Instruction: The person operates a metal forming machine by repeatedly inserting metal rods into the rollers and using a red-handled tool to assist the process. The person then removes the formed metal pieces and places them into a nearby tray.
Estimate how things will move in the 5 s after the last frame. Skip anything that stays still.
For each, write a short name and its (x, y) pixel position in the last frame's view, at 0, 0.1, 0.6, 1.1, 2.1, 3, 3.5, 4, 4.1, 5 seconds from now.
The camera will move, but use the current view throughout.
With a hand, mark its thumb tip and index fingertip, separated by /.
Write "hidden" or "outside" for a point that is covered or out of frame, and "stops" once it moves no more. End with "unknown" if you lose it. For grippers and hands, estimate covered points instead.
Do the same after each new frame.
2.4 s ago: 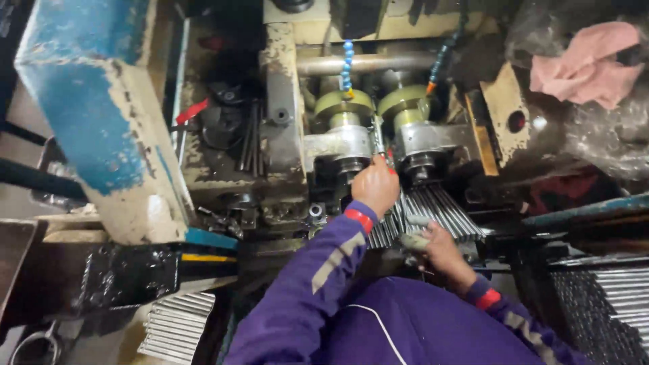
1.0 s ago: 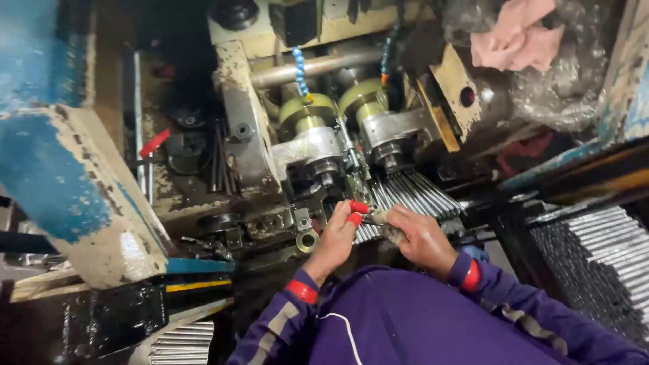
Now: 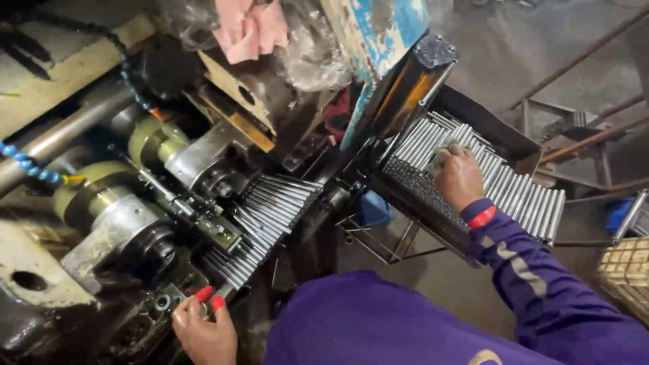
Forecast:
small steel ring gauge: (162, 302) (162, 302) (162, 302) (162, 302) (162, 302) (234, 291) (197, 323) (183, 322) stops
shiny metal rod: (154, 184) (154, 184) (154, 184) (154, 184) (203, 263) (259, 282) hidden hidden hidden hidden
shiny metal rod: hidden hidden (436, 136) (408, 184) (180, 210) (180, 210) (180, 210) (180, 210) (180, 210) (194, 266)
shiny metal rod: hidden hidden hidden hidden hidden hidden hidden (495, 143) (467, 153) (193, 251)
left hand: (216, 301)/(208, 291) (218, 298)/(212, 288) (224, 317)/(214, 306) (202, 282)/(196, 272) (241, 283)/(240, 275) (230, 301)/(233, 286) (208, 324)/(190, 315) (231, 321)/(226, 309) (229, 321)/(226, 311) (220, 288)/(224, 277)
right hand: (437, 172)/(438, 152) (430, 165)/(438, 151) (449, 151)/(444, 140) (408, 206)/(405, 193) (207, 235)/(189, 223) (286, 271)/(279, 265) (397, 186)/(395, 177) (473, 159)/(495, 136) (443, 193)/(441, 186) (233, 270)/(213, 243)

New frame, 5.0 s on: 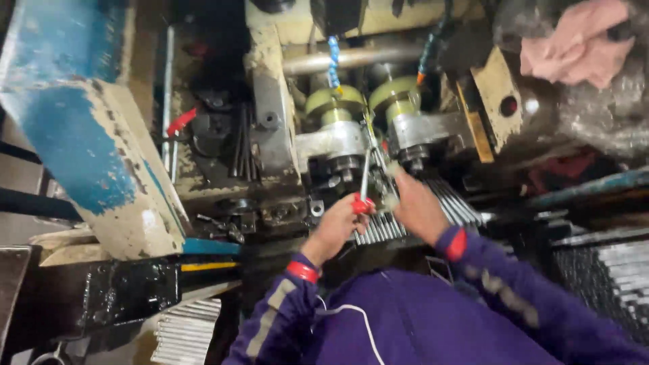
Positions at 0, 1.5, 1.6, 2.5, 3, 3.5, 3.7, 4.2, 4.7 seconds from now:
small steel ring gauge: (316, 208) (316, 208) (316, 208) (316, 208) (316, 208) (316, 208) (316, 208) (344, 209) (380, 210)
shiny metal rod: (365, 177) (443, 188) hidden hidden hidden hidden hidden hidden hidden
shiny metal rod: (381, 164) (373, 125) (373, 125) (373, 125) (373, 125) (366, 181) (357, 183) (395, 216) (396, 213)
shiny metal rod: hidden hidden hidden outside (460, 227) (378, 169) (366, 133) stops
left hand: (367, 208)/(373, 203) (326, 206)/(332, 196) (320, 211)/(326, 200) (357, 230)/(359, 223) (378, 179)/(366, 168) (369, 203)/(374, 199) (358, 206)/(363, 207) (318, 219)/(322, 209) (379, 210)/(389, 206)
right hand: (388, 202)/(390, 171) (452, 208)/(453, 193) (446, 209)/(448, 205) outside (441, 241)/(446, 220) (387, 214)/(389, 179) (370, 167)/(375, 150) (392, 212)/(390, 205) (401, 225)/(400, 222)

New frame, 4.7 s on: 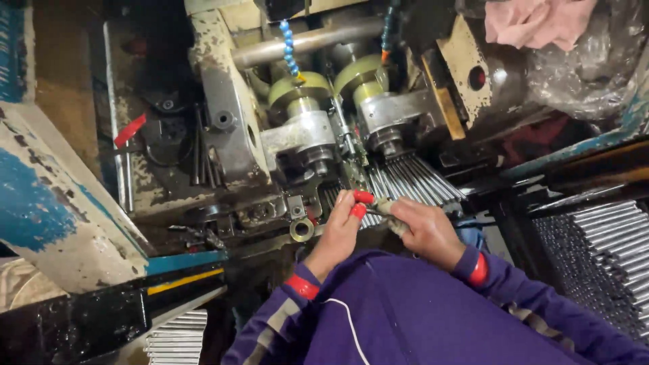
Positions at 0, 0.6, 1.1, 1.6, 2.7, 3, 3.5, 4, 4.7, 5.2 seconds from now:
small steel ring gauge: (363, 205) (303, 201) (293, 204) (293, 204) (293, 204) (293, 204) (339, 203) (309, 195) (288, 186) (288, 186)
shiny metal rod: (342, 120) (342, 120) (342, 120) (342, 120) (341, 169) (360, 169) (368, 207) (401, 192) hidden hidden
shiny metal rod: hidden hidden outside (471, 203) (341, 114) (336, 109) stops
shiny metal rod: hidden hidden hidden hidden hidden hidden hidden hidden outside (606, 225)
left hand: (362, 205)/(371, 200) (308, 206)/(298, 191) (338, 218)/(342, 205) (348, 173)/(342, 159) (345, 196)/(350, 192) (360, 202)/(356, 189) (342, 200)/(351, 197) (308, 198)/(315, 192) (292, 200)/(289, 189) (333, 205)/(335, 197)
right hand: (385, 220)/(385, 216) (446, 194)/(447, 191) outside (460, 224)/(455, 212) (351, 150)/(354, 136) (365, 159)/(361, 151) (397, 215)/(383, 205) (413, 198)/(408, 188) (643, 197)/outside (603, 231)/(602, 222)

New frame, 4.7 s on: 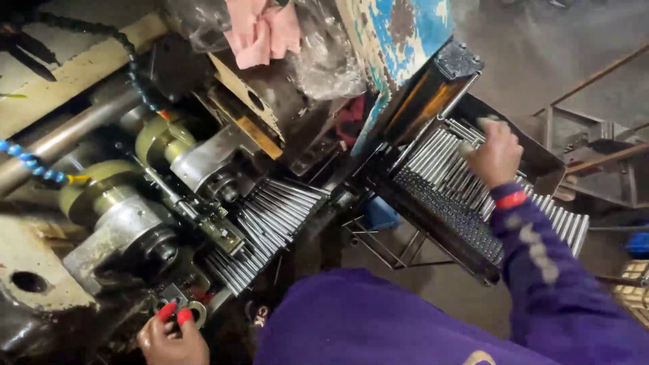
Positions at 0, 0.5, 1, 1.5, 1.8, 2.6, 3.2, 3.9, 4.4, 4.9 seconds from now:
small steel ring gauge: (172, 308) (172, 308) (172, 308) (172, 308) (172, 308) (225, 272) hidden hidden (167, 307) (167, 307)
shiny metal rod: (162, 187) (162, 187) (196, 177) (198, 237) (204, 229) (259, 257) hidden hidden hidden hidden
shiny metal rod: (467, 132) (456, 170) (297, 229) (199, 198) (198, 184) (198, 184) (198, 184) (198, 184) (198, 184) (222, 196)
shiny metal rod: hidden hidden hidden hidden hidden hidden hidden (481, 126) (380, 171) (261, 225)
left hand: (183, 312)/(172, 304) (228, 291)/(227, 282) (228, 192)/(215, 194) (215, 250)/(223, 245) (239, 250)/(238, 246) (237, 258)/(246, 252) (216, 282)/(213, 268) (237, 286)/(233, 276) (231, 253)/(224, 239) (238, 214)/(234, 211)
right hand: (461, 143)/(469, 129) (456, 177)/(452, 170) (298, 251)/(293, 230) (217, 219)/(205, 195) (185, 203)/(179, 194) (295, 249)/(266, 247) (334, 196)/(327, 191) (489, 146)/(489, 131) (395, 208)/(395, 191) (266, 246)/(255, 210)

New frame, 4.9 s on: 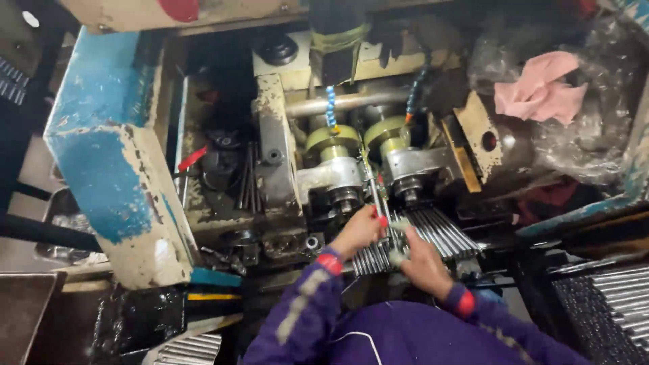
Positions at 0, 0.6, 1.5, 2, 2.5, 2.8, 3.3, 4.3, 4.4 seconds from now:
small steel ring gauge: (312, 241) (312, 241) (373, 246) (349, 245) (325, 245) (311, 245) stops
shiny metal rod: (376, 198) (374, 208) (393, 257) hidden hidden hidden hidden hidden hidden
shiny metal rod: (394, 238) (365, 171) (365, 171) (365, 171) (365, 171) (365, 171) (360, 175) (390, 247) (396, 259)
shiny metal rod: hidden hidden hidden hidden outside (577, 275) (417, 248) (363, 171) (363, 171)
left hand: (379, 218)/(375, 215) (374, 239)/(371, 234) (367, 245)/(375, 242) (324, 243)/(324, 231) (348, 259)/(350, 248) (357, 267)/(361, 258) (370, 208)/(361, 199) (315, 245)/(316, 242) (308, 250)/(314, 240)
right hand: (389, 258)/(397, 224) (378, 201)/(376, 199) (411, 265)/(405, 252) (459, 245)/(464, 232) outside outside (407, 276)/(413, 249) (386, 236)/(378, 240) (390, 247)/(382, 250)

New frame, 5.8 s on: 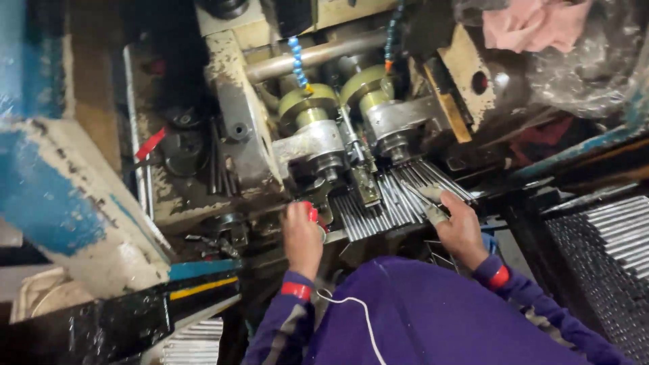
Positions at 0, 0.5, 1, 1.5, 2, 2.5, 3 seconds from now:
small steel ring gauge: (300, 218) (300, 218) (300, 218) (300, 218) (357, 191) (368, 196) (337, 197)
shiny metal rod: (421, 197) (416, 188) (424, 188) (402, 185) (407, 200) (399, 197) (429, 159)
shiny metal rod: (348, 127) (348, 127) (353, 119) (390, 190) (385, 199) (387, 207) (423, 168)
left hand: (308, 218)/(309, 210) (349, 182)/(349, 174) (371, 152)/(360, 148) (362, 206)/(356, 209) (359, 193)/(365, 186) (367, 196)/(375, 189) (342, 201)/(346, 195)
right hand: (422, 210)/(428, 192) (422, 202)/(418, 193) (404, 197)/(402, 189) (388, 188)/(386, 189) (398, 212)/(397, 194) (399, 214)/(395, 204) (437, 186)/(435, 169)

